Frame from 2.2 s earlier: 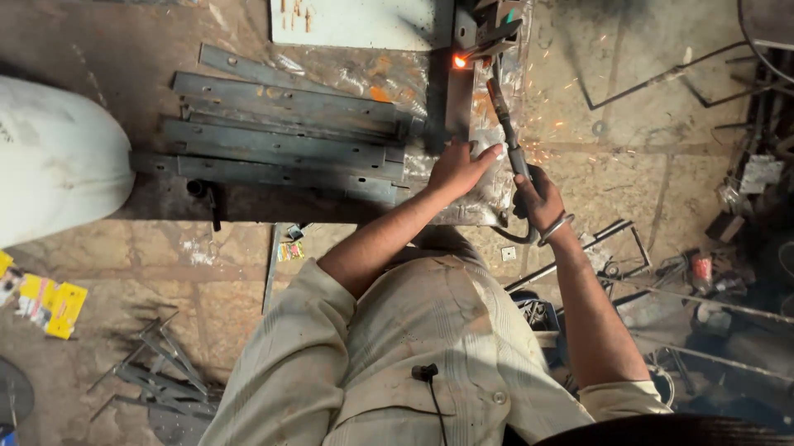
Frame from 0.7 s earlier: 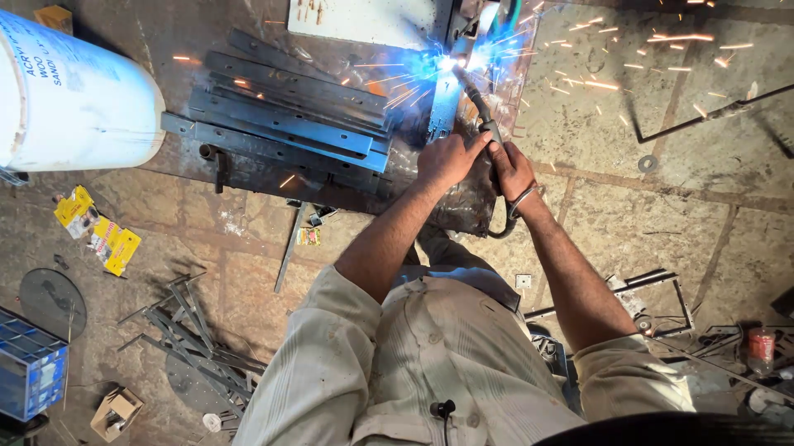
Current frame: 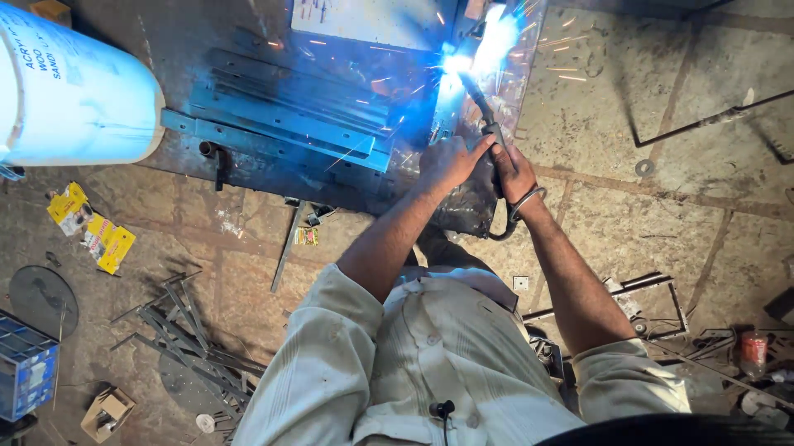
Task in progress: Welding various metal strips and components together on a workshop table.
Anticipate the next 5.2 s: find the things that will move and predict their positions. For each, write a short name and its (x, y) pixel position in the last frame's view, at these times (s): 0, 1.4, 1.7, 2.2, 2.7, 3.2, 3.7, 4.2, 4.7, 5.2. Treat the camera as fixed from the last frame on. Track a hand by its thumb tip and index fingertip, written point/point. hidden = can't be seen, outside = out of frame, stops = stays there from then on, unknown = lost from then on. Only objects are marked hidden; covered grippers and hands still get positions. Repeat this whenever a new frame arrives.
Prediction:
MIG welding torch: (493, 131) (543, 119) (555, 104) (563, 88) (559, 83) stops
left hand: (492, 140)/(458, 156) (495, 153)/(462, 164) (542, 133)/(514, 135) (566, 101)/(545, 149) (560, 99)/(547, 145) (560, 99)/(517, 128) (561, 98)/(517, 130) (563, 96)/(536, 123) (562, 95)/(532, 134) (563, 95)/(538, 132)
right hand: (497, 146)/(496, 163) (548, 129)/(555, 143) (567, 112)/(568, 126) (578, 92)/(578, 110) (573, 87)/(574, 107) stops

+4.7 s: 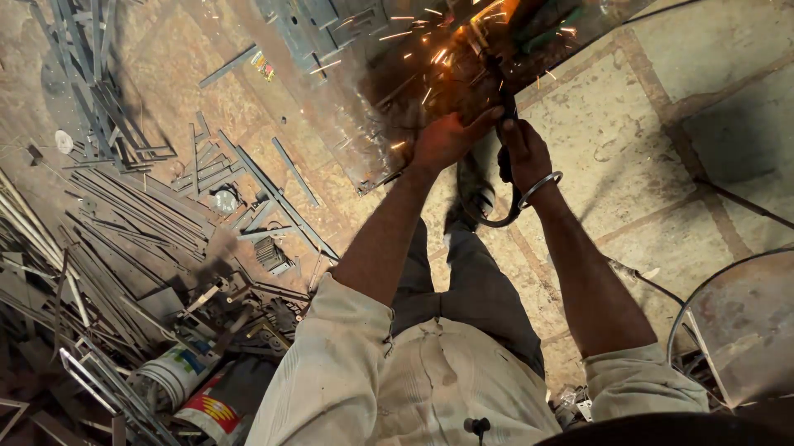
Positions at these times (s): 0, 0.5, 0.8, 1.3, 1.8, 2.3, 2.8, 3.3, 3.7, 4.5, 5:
MIG welding torch: (506, 104) (508, 103) (507, 103) (511, 103) (555, 80) (583, 75) (575, 62) stops
left hand: (496, 116)/(464, 133) (497, 117)/(469, 137) (498, 118)/(474, 124) (497, 113)/(477, 129) (508, 122)/(484, 123) (573, 90)/(522, 91) (583, 81)/(521, 95) (581, 79)/(521, 100) (580, 80)/(523, 102) (580, 82)/(524, 103) (582, 82)/(530, 101)
right hand: (509, 119)/(503, 138) (512, 119)/(504, 139) (511, 119)/(503, 139) (513, 118)/(504, 135) (563, 94)/(563, 117) (600, 89)/(597, 103) (593, 69)/(588, 100) (589, 65)/(573, 87) (590, 67)/(577, 88) stops

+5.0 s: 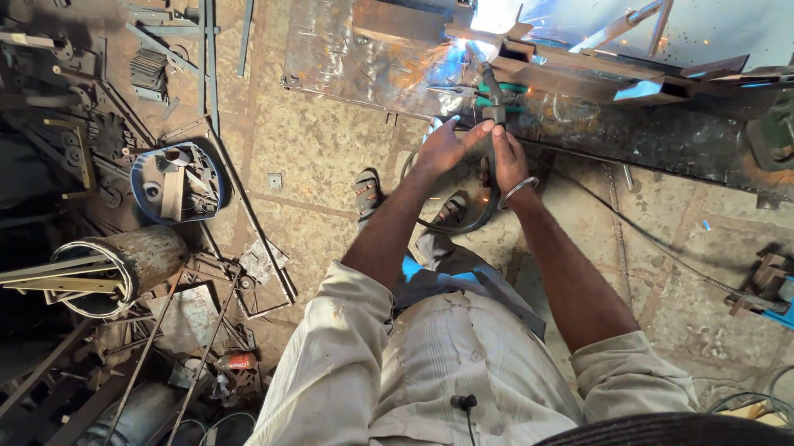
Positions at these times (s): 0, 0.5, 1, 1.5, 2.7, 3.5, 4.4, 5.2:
MIG welding torch: (496, 113) (496, 113) (495, 112) (494, 113) (501, 130) (641, 278) outside hidden
left hand: (489, 129)/(456, 123) (488, 130)/(448, 122) (488, 130)/(447, 121) (487, 130)/(447, 123) (471, 131)/(446, 117) (381, 188)/(361, 174) (444, 167)/(423, 154) outside
right hand: (501, 127)/(485, 141) (501, 127)/(485, 141) (498, 127)/(483, 142) (498, 126)/(483, 141) (506, 152)/(491, 162) (639, 290)/(659, 301) outside outside

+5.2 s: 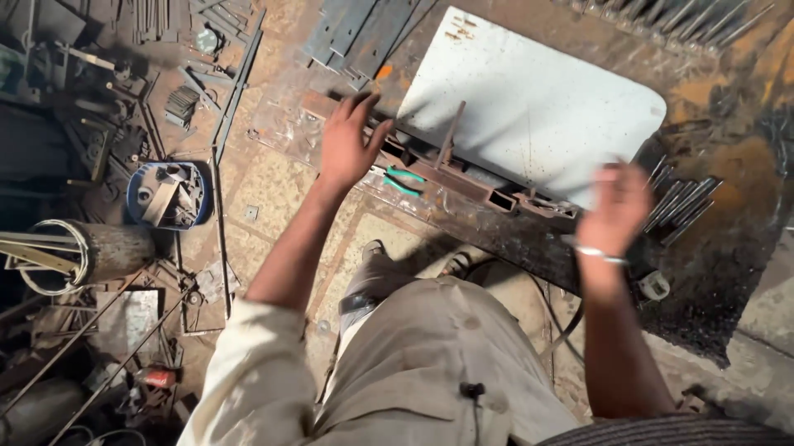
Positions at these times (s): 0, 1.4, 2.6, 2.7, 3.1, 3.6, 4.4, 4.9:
T-handle clamp screw: (452, 134) (426, 129) (432, 128) stops
left hand: (390, 124)/(375, 94) (359, 99)/(354, 94) (357, 100)/(353, 86) (357, 100)/(355, 85) (357, 95)/(354, 71) (348, 92)/(336, 81) (313, 143)/(307, 158) (273, 51)/(277, 61)
right hand: (606, 169)/(610, 158) (428, 124)/(418, 112) (421, 169)/(457, 158) (423, 169)/(447, 165) (434, 212)/(453, 204) (535, 182)/(561, 179) (651, 176)/(653, 187) (595, 204)/(601, 206)

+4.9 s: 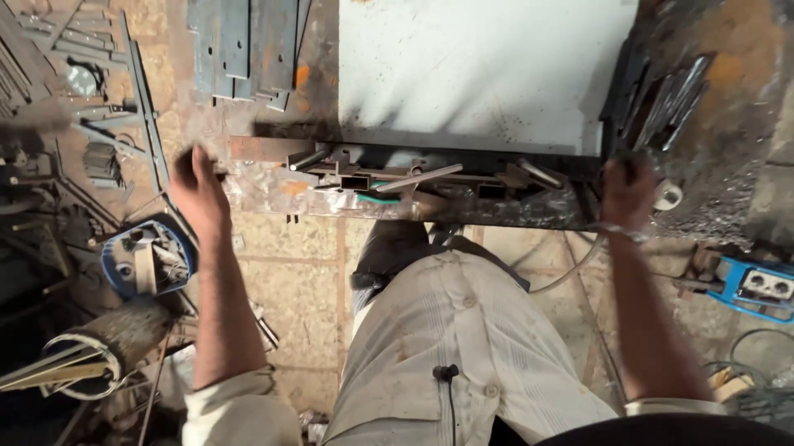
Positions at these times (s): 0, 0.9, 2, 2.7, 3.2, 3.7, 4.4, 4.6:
steel strip bracket with two pins: (416, 167) (480, 19) outside outside (488, 4) outside (471, 70) (475, 73)
left hand: (198, 149)/(207, 150) (451, 24)/(449, 27) (371, 58)/(338, 65) (378, 46)/(353, 45) (378, 74)/(370, 77) (380, 80)/(358, 84) (375, 8)/(366, 15) outside
right hand: (610, 162)/(617, 159) (503, 30)/(509, 32) (547, 122)/(572, 81) (556, 89)/(581, 86) (568, 91)/(582, 97) (574, 88)/(583, 93) (627, 31)/(636, 32) (635, 20)/(642, 16)

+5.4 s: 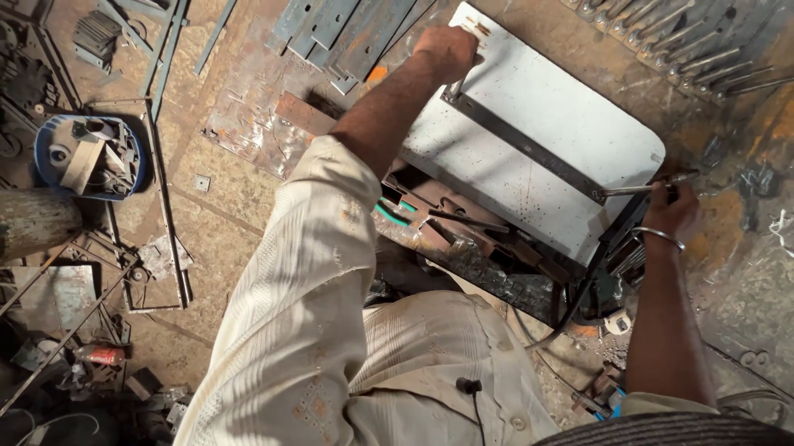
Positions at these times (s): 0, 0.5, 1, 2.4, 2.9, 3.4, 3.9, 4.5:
steel strip bracket with two pins: (525, 145) (548, 180) (737, 364) outside outside outside outside outside
left hand: (482, 60)/(461, 61) (486, 77)/(465, 76) (563, 145)/(551, 135) (493, 149)/(515, 125) (495, 150)/(518, 125) (495, 146)/(518, 124) (483, 137)/(513, 129) (491, 70)/(496, 42)
right hand: (655, 185)/(665, 190) (710, 253)/(710, 253) outside outside outside outside (735, 118)/(754, 117) (726, 288)/(716, 269)

